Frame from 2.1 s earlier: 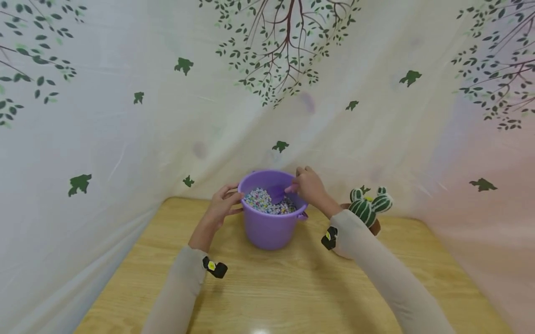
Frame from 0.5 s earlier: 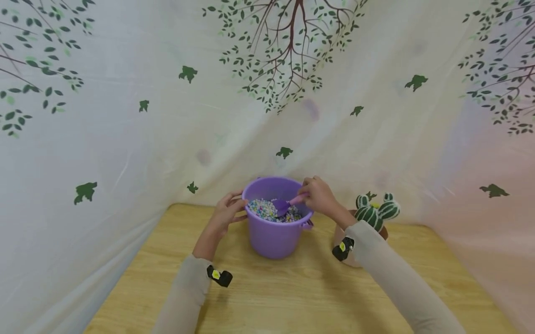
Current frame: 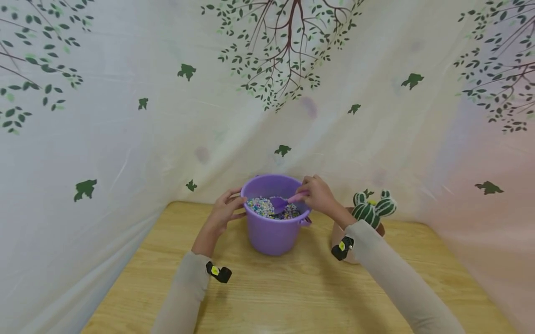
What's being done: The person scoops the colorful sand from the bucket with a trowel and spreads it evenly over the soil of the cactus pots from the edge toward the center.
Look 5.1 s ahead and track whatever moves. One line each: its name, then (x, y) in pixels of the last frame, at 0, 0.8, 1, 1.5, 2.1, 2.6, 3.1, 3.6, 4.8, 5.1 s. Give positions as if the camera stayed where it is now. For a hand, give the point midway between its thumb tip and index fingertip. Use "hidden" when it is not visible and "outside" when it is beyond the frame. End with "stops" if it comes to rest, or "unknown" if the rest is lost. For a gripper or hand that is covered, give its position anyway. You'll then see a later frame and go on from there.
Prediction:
purple trowel with pink handle: (287, 201) (288, 199) (290, 198) (293, 199) (308, 195) (336, 197) (359, 210) (375, 221) (398, 236) (398, 238)
left hand: (246, 194) (245, 194) (245, 193) (246, 194) (246, 193) (245, 193) (244, 192) (281, 185) (341, 223) (342, 223)
right hand: (299, 196) (300, 196) (303, 195) (306, 196) (323, 191) (354, 194) (374, 209) (390, 218) (414, 231) (414, 233)

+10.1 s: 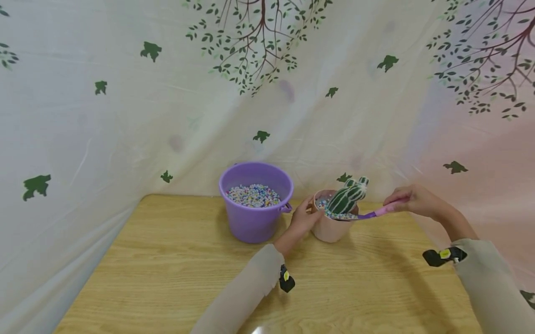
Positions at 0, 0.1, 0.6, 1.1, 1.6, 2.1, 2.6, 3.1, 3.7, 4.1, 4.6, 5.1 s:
purple trowel with pink handle: (371, 214) (371, 214) (372, 214) (374, 215) (374, 214) (377, 215) (370, 206) (310, 178) (286, 177) (278, 181) (274, 184) (273, 187)
left hand: (319, 202) (319, 202) (319, 202) (319, 201) (320, 202) (319, 202) (317, 182) (235, 162) (224, 181) stops
right hand: (385, 208) (386, 208) (386, 208) (387, 208) (387, 208) (390, 209) (384, 200) (328, 172) (288, 171) (283, 177) (278, 180) (278, 184)

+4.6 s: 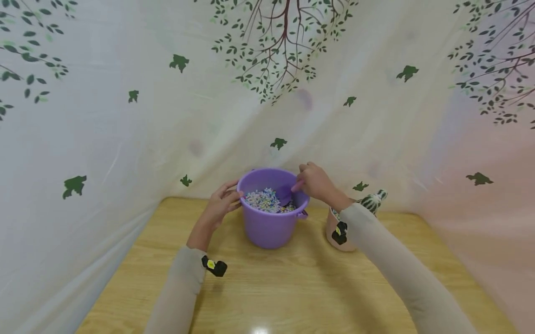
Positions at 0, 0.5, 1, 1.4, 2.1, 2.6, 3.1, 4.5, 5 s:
purple trowel with pink handle: (290, 190) (289, 193) (288, 196) (287, 199) (287, 197) (289, 192) (296, 187) (349, 190) (370, 202)
left hand: (241, 186) (242, 187) (242, 187) (242, 188) (241, 187) (241, 187) (241, 188) (241, 186) (266, 178)
right hand: (295, 187) (295, 190) (294, 193) (294, 195) (295, 194) (299, 189) (305, 184) (365, 186) (388, 200)

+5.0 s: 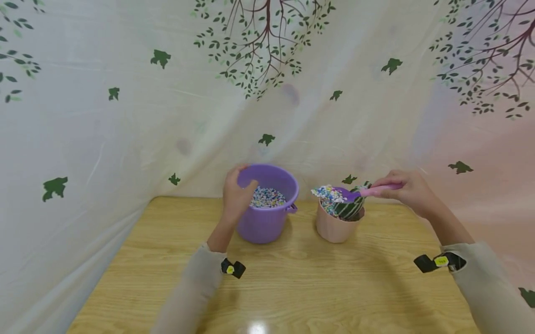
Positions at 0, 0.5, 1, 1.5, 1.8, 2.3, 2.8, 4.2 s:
purple trowel with pink handle: (357, 194) (374, 206) (379, 216) stops
left hand: (254, 173) (311, 187) (329, 201) (326, 203) stops
right hand: (374, 191) (392, 201) (395, 210) (395, 212) stops

